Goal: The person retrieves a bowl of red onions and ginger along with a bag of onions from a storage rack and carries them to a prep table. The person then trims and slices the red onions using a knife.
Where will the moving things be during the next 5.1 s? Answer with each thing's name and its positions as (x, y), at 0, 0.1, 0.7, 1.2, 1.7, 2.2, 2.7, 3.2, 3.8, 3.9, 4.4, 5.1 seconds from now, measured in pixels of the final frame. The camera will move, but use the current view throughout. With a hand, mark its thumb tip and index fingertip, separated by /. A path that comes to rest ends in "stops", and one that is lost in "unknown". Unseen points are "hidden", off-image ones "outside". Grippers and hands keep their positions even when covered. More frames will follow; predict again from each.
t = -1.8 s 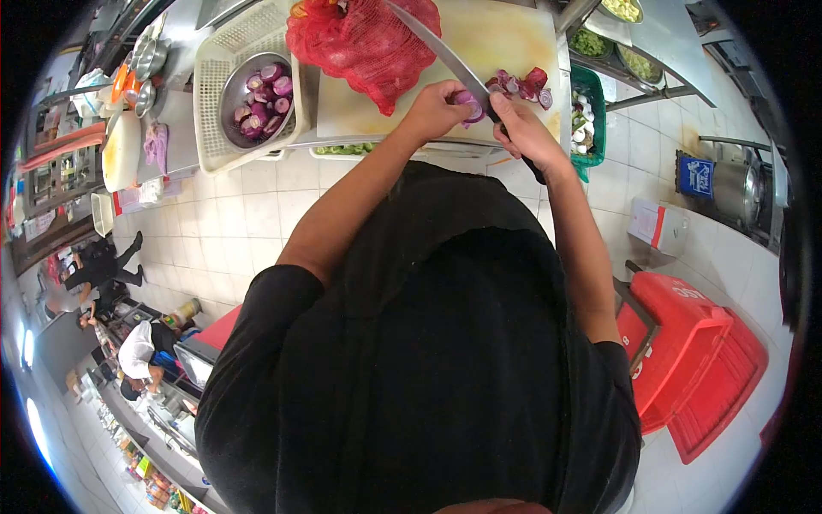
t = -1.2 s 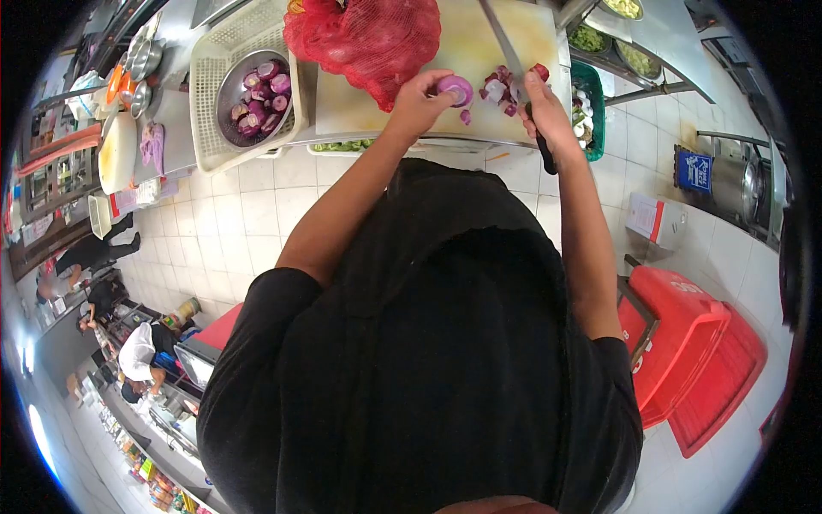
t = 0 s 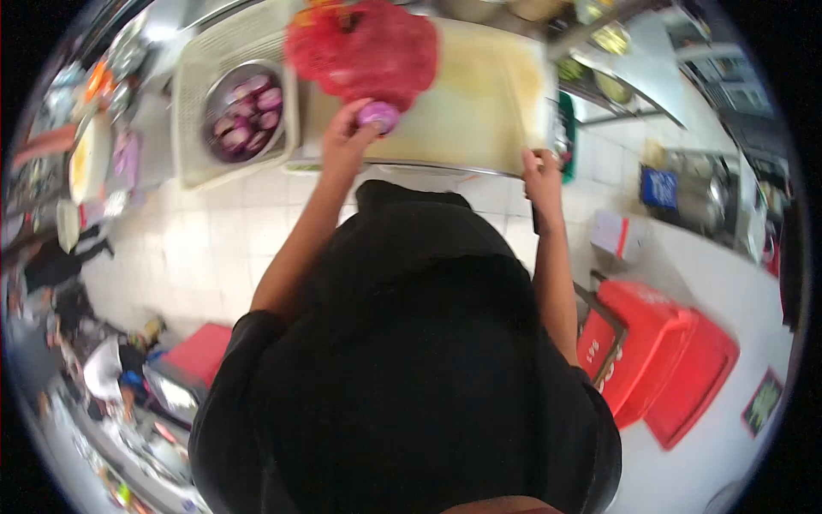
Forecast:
large kitchen knife with black handle: (525, 141) (488, 122) (350, 120) (350, 120) (350, 120) (458, 111) (476, 136) (484, 118) (490, 120) (490, 118) (495, 113) (508, 108)
peeled red onion: (378, 118) (347, 126) (220, 127) (223, 119) hidden hidden hidden hidden hidden hidden hidden hidden
red mesh bag of onions: (363, 51) (363, 51) (363, 51) (363, 51) (363, 51) (346, 72) (358, 74) (349, 71) (344, 74) (343, 75) (339, 74) (341, 65)
left hand: (368, 125)/(361, 105) (345, 131)/(337, 111) (225, 127)/(212, 120) (218, 125)/(211, 119) (208, 113)/(205, 104) (330, 51)/(336, 43) (364, 52)/(361, 44) (350, 47)/(352, 40) (341, 57)/(339, 45) (333, 58)/(332, 47) (329, 59)/(326, 46) (367, 57)/(353, 39)
right hand: (520, 148)/(521, 154) (486, 144)/(501, 142) (349, 247)/(300, 229) (199, 350)/(171, 351) (201, 274)/(178, 259) (466, 172)/(474, 156) (472, 175)/(482, 153) (470, 149)/(476, 135) (468, 154)/(470, 142) (468, 153)/(470, 141) (468, 149)/(470, 136) (477, 144)/(480, 134)

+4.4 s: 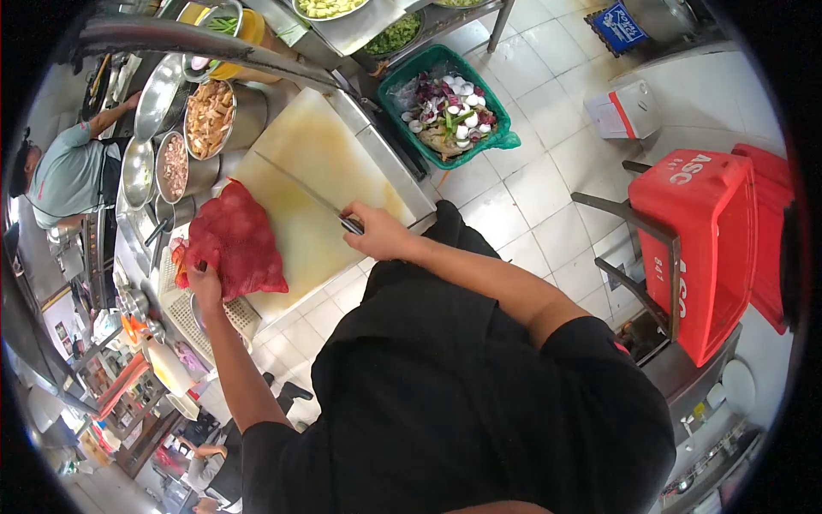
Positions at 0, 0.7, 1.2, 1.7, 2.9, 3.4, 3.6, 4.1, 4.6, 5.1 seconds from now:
large kitchen knife with black handle: (324, 203) (330, 183) (326, 208) (307, 234) (305, 253) (290, 248) (287, 245) (303, 238) (333, 224) (335, 235)
red onion: hidden (201, 261) (305, 221) (292, 214) (298, 218) (290, 216) (292, 217) (295, 219) (296, 230) (318, 218)
left hand: (211, 253)/(202, 243) (210, 264)/(193, 259) (301, 231)/(290, 223) (289, 220)/(288, 218) (294, 217)/(289, 209) (289, 215)/(283, 206) (289, 216)/(284, 206) (287, 222)/(282, 209) (305, 238)/(285, 224) (304, 219)/(313, 225)
right hand: (349, 235)/(347, 215) (353, 224)/(352, 206) (354, 235)/(358, 228) (351, 241)/(349, 222) (358, 256)/(359, 246) (339, 252)/(339, 240) (339, 251)/(339, 241) (349, 244)/(352, 235) (378, 230)/(381, 220) (378, 235)/(381, 225)

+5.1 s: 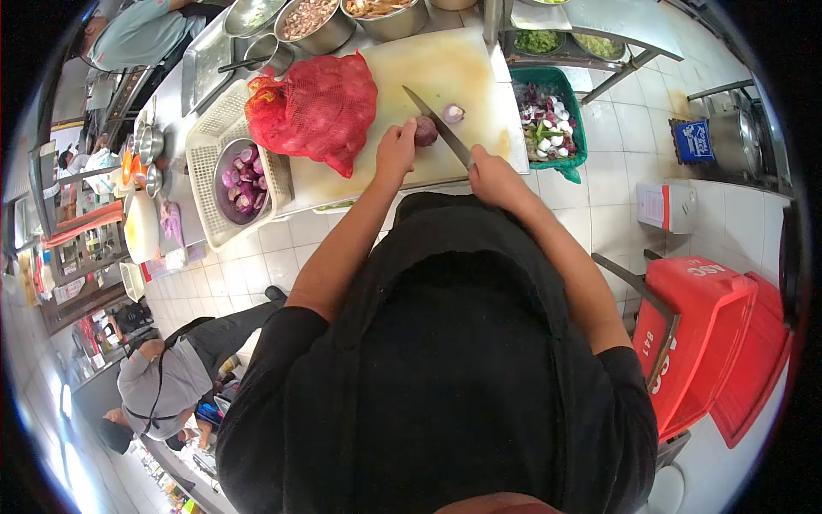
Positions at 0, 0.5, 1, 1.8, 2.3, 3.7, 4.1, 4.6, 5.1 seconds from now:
large kitchen knife with black handle: (453, 140) (456, 130) (453, 138) (446, 133) (434, 121) (450, 105) (465, 112) (476, 182) (545, 130)
red onion: (423, 131) (429, 131) (431, 132) (427, 128) (425, 130) (420, 143) (414, 143) (399, 139) (404, 133)
left hand: (414, 123)/(411, 136) (421, 123)/(419, 117) (433, 124)/(424, 120) (430, 123)/(422, 118) (427, 123)/(417, 119) (410, 135)/(420, 123) (408, 131)/(415, 129) (386, 116)/(398, 123) (392, 108)/(407, 116)
right hand: (475, 167)/(479, 161) (474, 165)/(479, 158) (483, 175)/(483, 168) (472, 167)/(472, 160) (452, 151)/(456, 143) (466, 100)/(455, 129) (472, 104)/(473, 124) (496, 187)/(493, 196) (553, 127)/(546, 139)

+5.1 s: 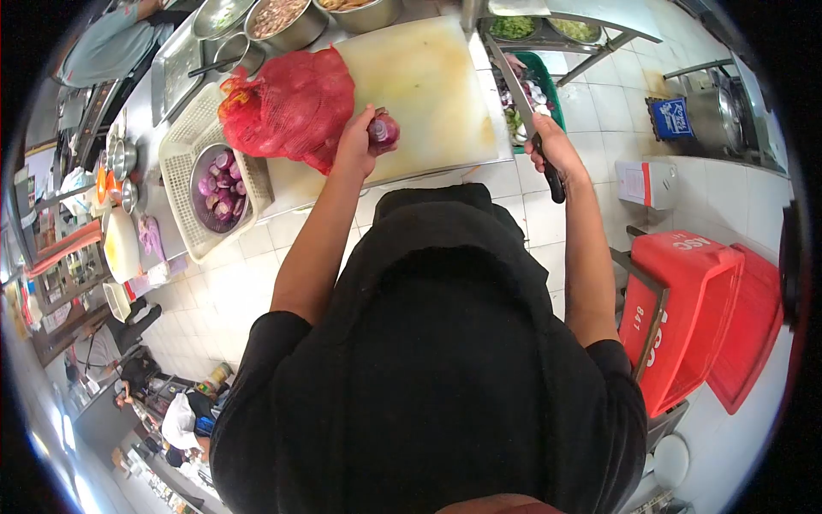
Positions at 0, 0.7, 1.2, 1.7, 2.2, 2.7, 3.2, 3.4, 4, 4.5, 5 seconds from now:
large kitchen knife with black handle: (527, 118) (579, 149) (569, 100) (564, 99) (584, 101) (556, 88) (489, 50) (469, 59) (418, 90) (438, 93) (476, 83)
red onion: (381, 131) (499, 108) (530, 128) (526, 120) (517, 105) (494, 89) (448, 80) (431, 87) (402, 121) (415, 112) (423, 119)
left hand: (368, 106)/(384, 113) (500, 83)/(509, 95) (549, 101)/(542, 111) (538, 111)/(530, 99) (516, 83)/(521, 87) (480, 76)/(499, 78) (430, 66)/(459, 71) (415, 78)/(445, 77) (410, 127)/(406, 100) (418, 120)/(411, 91) (406, 113)/(420, 95)
right hand: (535, 115)/(528, 127) (582, 154)/(574, 163) (552, 111)/(557, 107) (542, 112)/(549, 104) (564, 102)/(568, 105) (580, 111)/(532, 78) (511, 90)/(463, 69) (490, 90)/(444, 81) (440, 63)/(432, 129) (464, 88)/(458, 145) (501, 82)/(483, 137)

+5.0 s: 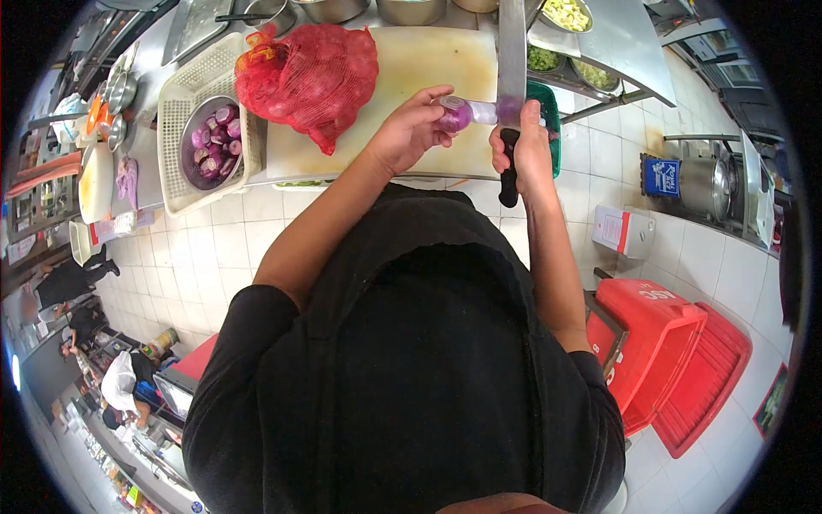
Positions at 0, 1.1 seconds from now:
large kitchen knife with black handle: (511, 95) (463, 90)
red onion: (452, 114) (415, 125)
left hand: (440, 104)/(454, 93) (408, 116)/(421, 107)
right hand: (533, 100)/(503, 143) (478, 94)/(469, 129)

